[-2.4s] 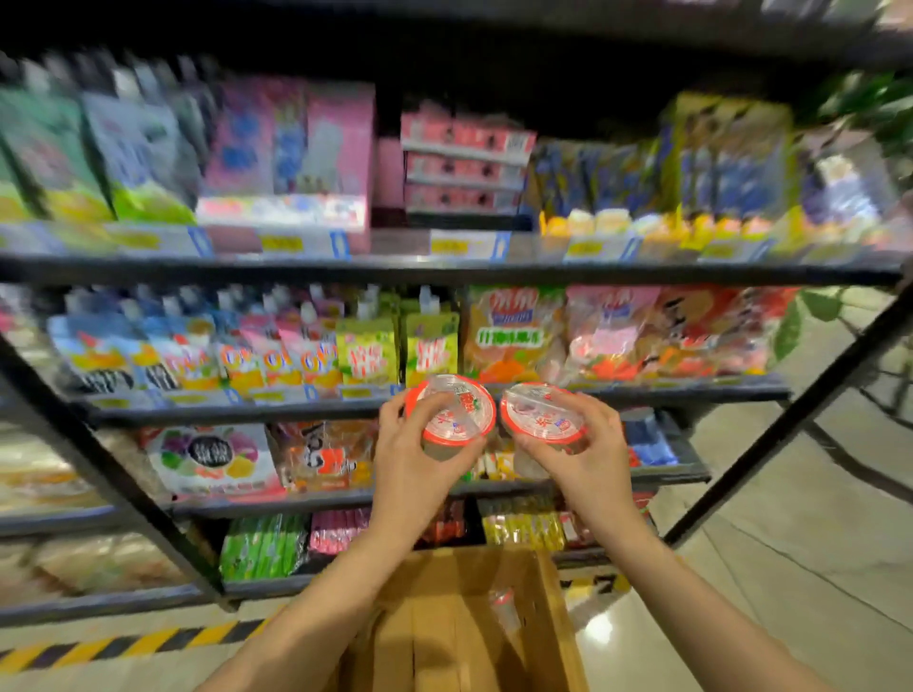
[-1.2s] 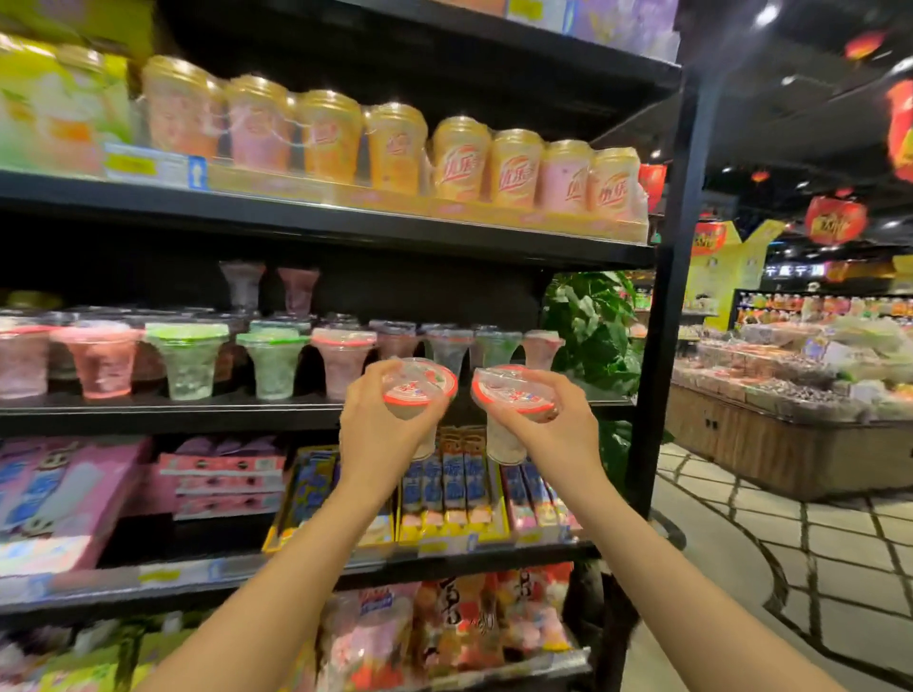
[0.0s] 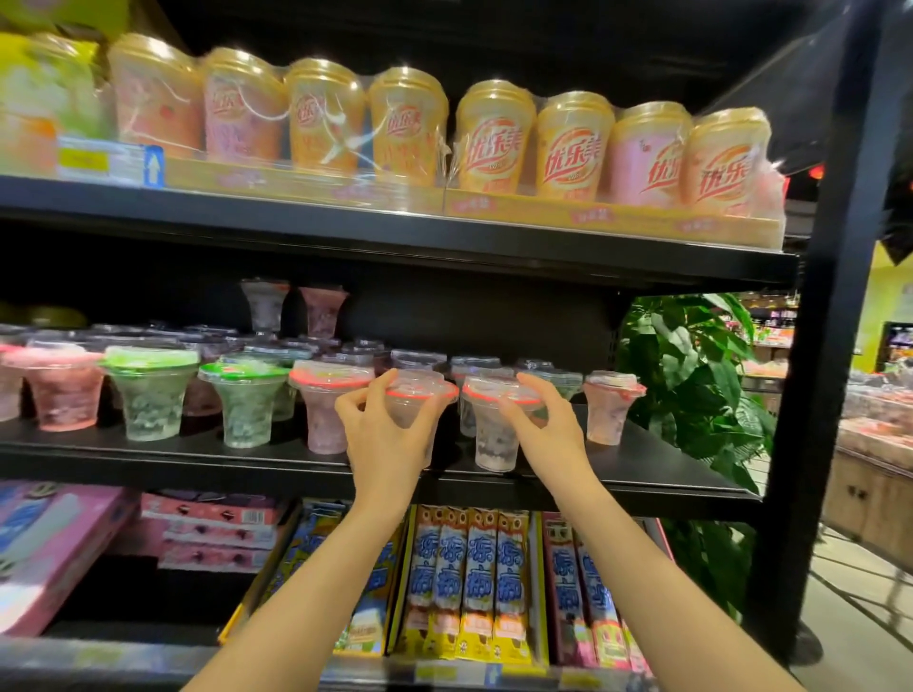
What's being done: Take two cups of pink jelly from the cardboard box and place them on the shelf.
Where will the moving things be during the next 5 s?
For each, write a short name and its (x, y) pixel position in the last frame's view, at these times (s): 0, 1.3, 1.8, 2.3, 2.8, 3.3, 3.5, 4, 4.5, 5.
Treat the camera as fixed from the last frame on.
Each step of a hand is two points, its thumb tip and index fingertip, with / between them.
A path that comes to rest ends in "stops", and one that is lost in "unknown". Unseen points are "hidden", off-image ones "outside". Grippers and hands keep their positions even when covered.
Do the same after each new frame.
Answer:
left hand: (444, 392)/(393, 362) outside outside outside outside outside outside outside outside outside
right hand: (500, 397)/(514, 368) outside/(400, 683) outside outside outside outside outside outside outside outside

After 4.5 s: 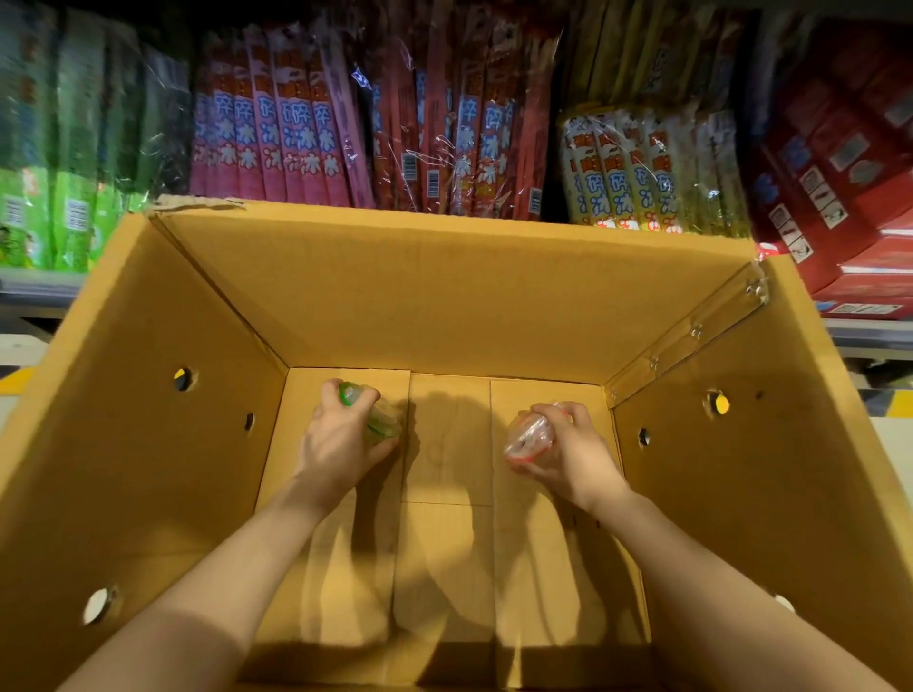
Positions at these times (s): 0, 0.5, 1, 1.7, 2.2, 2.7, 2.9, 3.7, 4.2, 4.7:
green jelly cup: (369, 411) (386, 333) hidden hidden hidden hidden hidden hidden hidden hidden
pale jelly cup with red rim: (531, 439) (565, 353) hidden hidden hidden hidden hidden hidden hidden hidden
left hand: (394, 436)/(374, 395) (430, 361)/(381, 304) unknown
right hand: (511, 467)/(529, 405) (528, 386)/(571, 303) unknown

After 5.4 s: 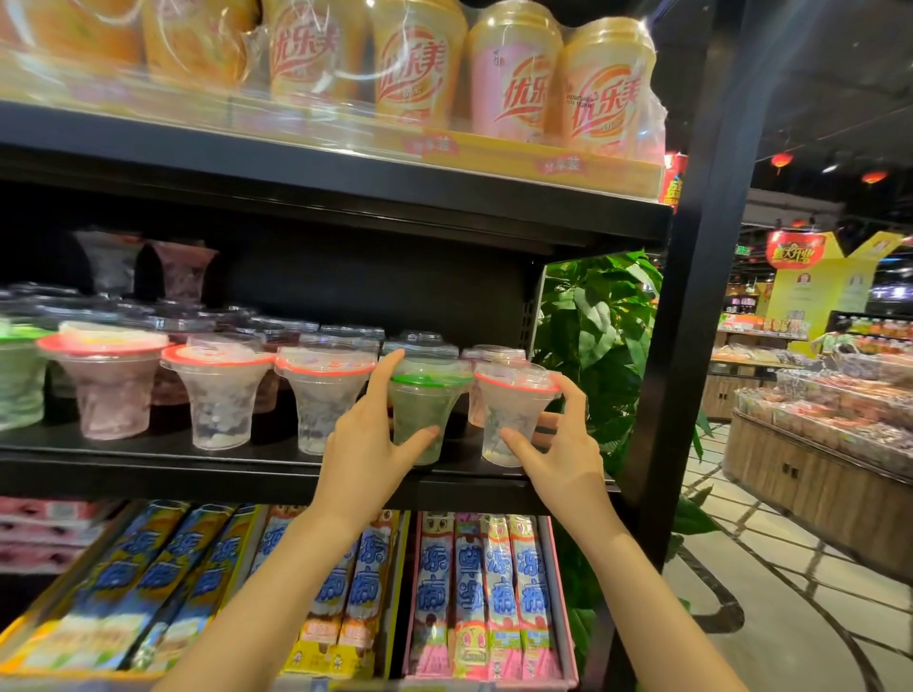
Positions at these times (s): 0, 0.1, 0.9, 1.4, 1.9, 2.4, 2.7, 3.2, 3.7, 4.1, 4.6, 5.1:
left hand: (438, 429)/(400, 344) (437, 429)/(399, 344) (446, 442)/(399, 354) (443, 438)/(399, 358) (443, 438)/(396, 354) (339, 439)/(294, 360) (265, 428)/(231, 355) (234, 411)/(185, 321) (236, 415)/(181, 328) (234, 419)/(183, 341) (230, 410)/(180, 332) (229, 406)/(179, 331)
right hand: (500, 435)/(544, 371) (502, 435)/(548, 371) (499, 440)/(562, 367) (499, 443)/(555, 369) (500, 443)/(552, 374) (503, 444)/(568, 372) (380, 438)/(429, 372) (307, 413)/(373, 341) (295, 415)/(365, 348) stops

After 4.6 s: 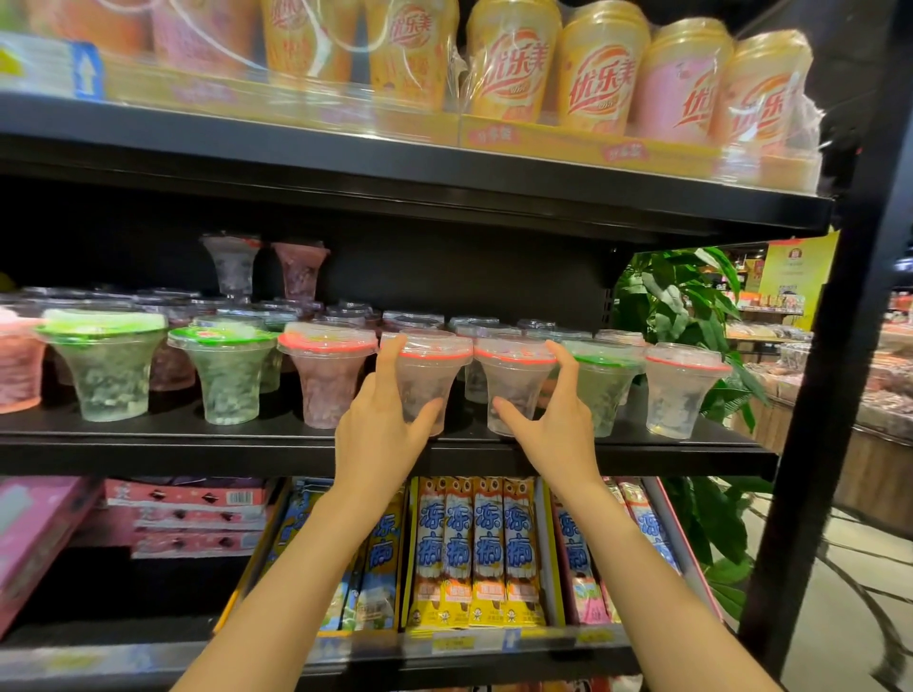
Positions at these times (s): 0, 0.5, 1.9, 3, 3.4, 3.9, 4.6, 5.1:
left hand: (439, 396)/(395, 328) (437, 393)/(393, 328) (225, 393)/(185, 327) (239, 393)/(164, 313) (242, 392)/(169, 317) (237, 389)/(184, 320) (233, 392)/(182, 321) (131, 416)/(70, 336)
right hand: (492, 401)/(548, 339) (490, 400)/(547, 337) (329, 406)/(370, 331) (305, 399)/(332, 323) (300, 400)/(335, 327) (306, 401)/(358, 326) (301, 403)/(349, 330) (264, 423)/(297, 351)

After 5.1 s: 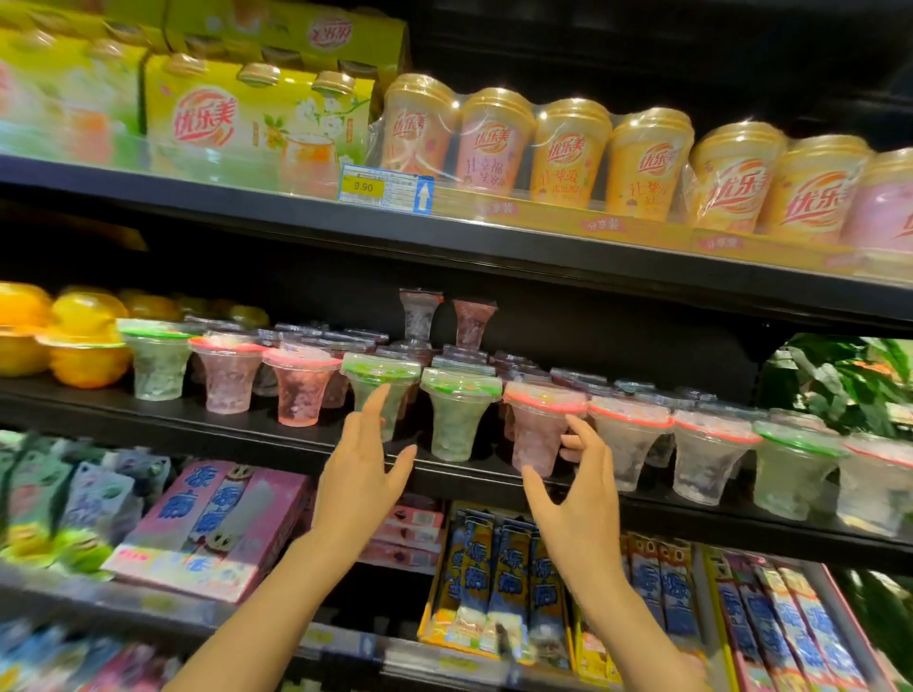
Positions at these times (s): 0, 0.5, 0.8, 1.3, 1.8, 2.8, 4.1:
left hand: (407, 444)/(377, 378) (308, 406)/(286, 355) (313, 396)/(285, 342) (312, 397)/(280, 339) (304, 400)/(279, 340) (304, 404)/(274, 343) (296, 402)/(270, 344)
right hand: (515, 465)/(557, 411) (374, 428)/(422, 374) (361, 410)/(419, 356) (364, 409)/(418, 360) (350, 412)/(417, 359) (361, 413)/(417, 363) (357, 419)/(410, 366)

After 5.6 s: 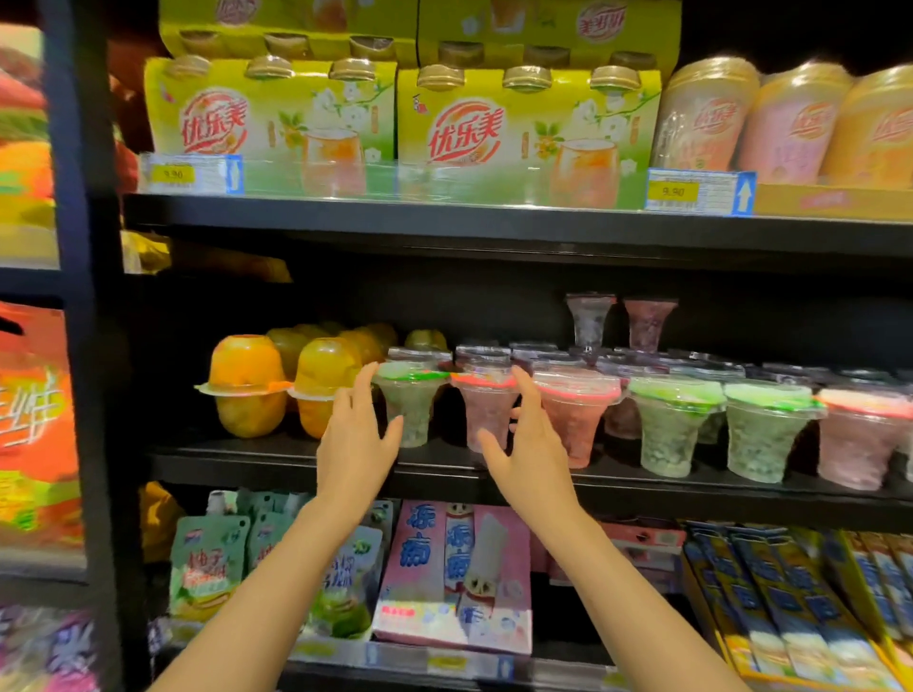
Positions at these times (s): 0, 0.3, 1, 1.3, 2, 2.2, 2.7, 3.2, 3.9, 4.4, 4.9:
left hand: (402, 410)/(370, 356) (413, 410)/(367, 349) (416, 412)/(380, 344) (426, 416)/(389, 348) (428, 422)/(386, 353) (420, 420)/(385, 353) (421, 425)/(383, 358) (420, 430)/(384, 365) (445, 442)/(407, 375) (509, 430)/(467, 362) (505, 430)/(469, 363)
right hand: (480, 427)/(519, 360) (474, 421)/(534, 351) (467, 424)/(526, 355) (464, 427)/(525, 357) (462, 424)/(526, 357) (469, 426)/(528, 358) (468, 427)/(526, 360) (475, 425)/(518, 363) (546, 431)/(581, 378) (569, 443)/(621, 368) (551, 438)/(613, 370)

